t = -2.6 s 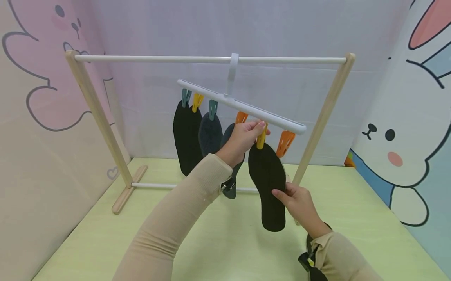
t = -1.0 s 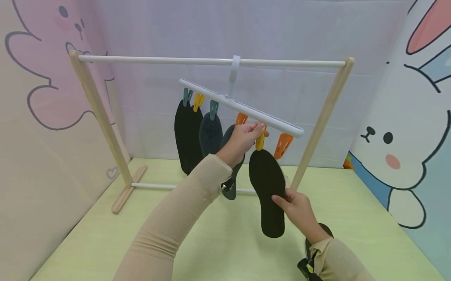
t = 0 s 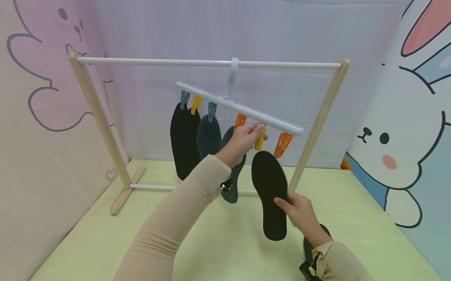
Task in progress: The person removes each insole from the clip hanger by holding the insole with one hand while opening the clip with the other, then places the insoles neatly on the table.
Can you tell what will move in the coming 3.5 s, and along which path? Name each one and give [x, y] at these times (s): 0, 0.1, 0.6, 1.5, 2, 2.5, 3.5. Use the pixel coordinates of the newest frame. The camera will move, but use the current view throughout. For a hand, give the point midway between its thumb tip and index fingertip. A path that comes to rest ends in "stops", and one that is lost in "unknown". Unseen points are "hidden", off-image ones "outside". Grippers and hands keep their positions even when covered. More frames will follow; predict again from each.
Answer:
black insole: [271, 194] [270, 194] [273, 198] [283, 205] [289, 207] [294, 211] hidden
right hand: [273, 201] [273, 201] [275, 204] [287, 211] [293, 214] [300, 219] unknown

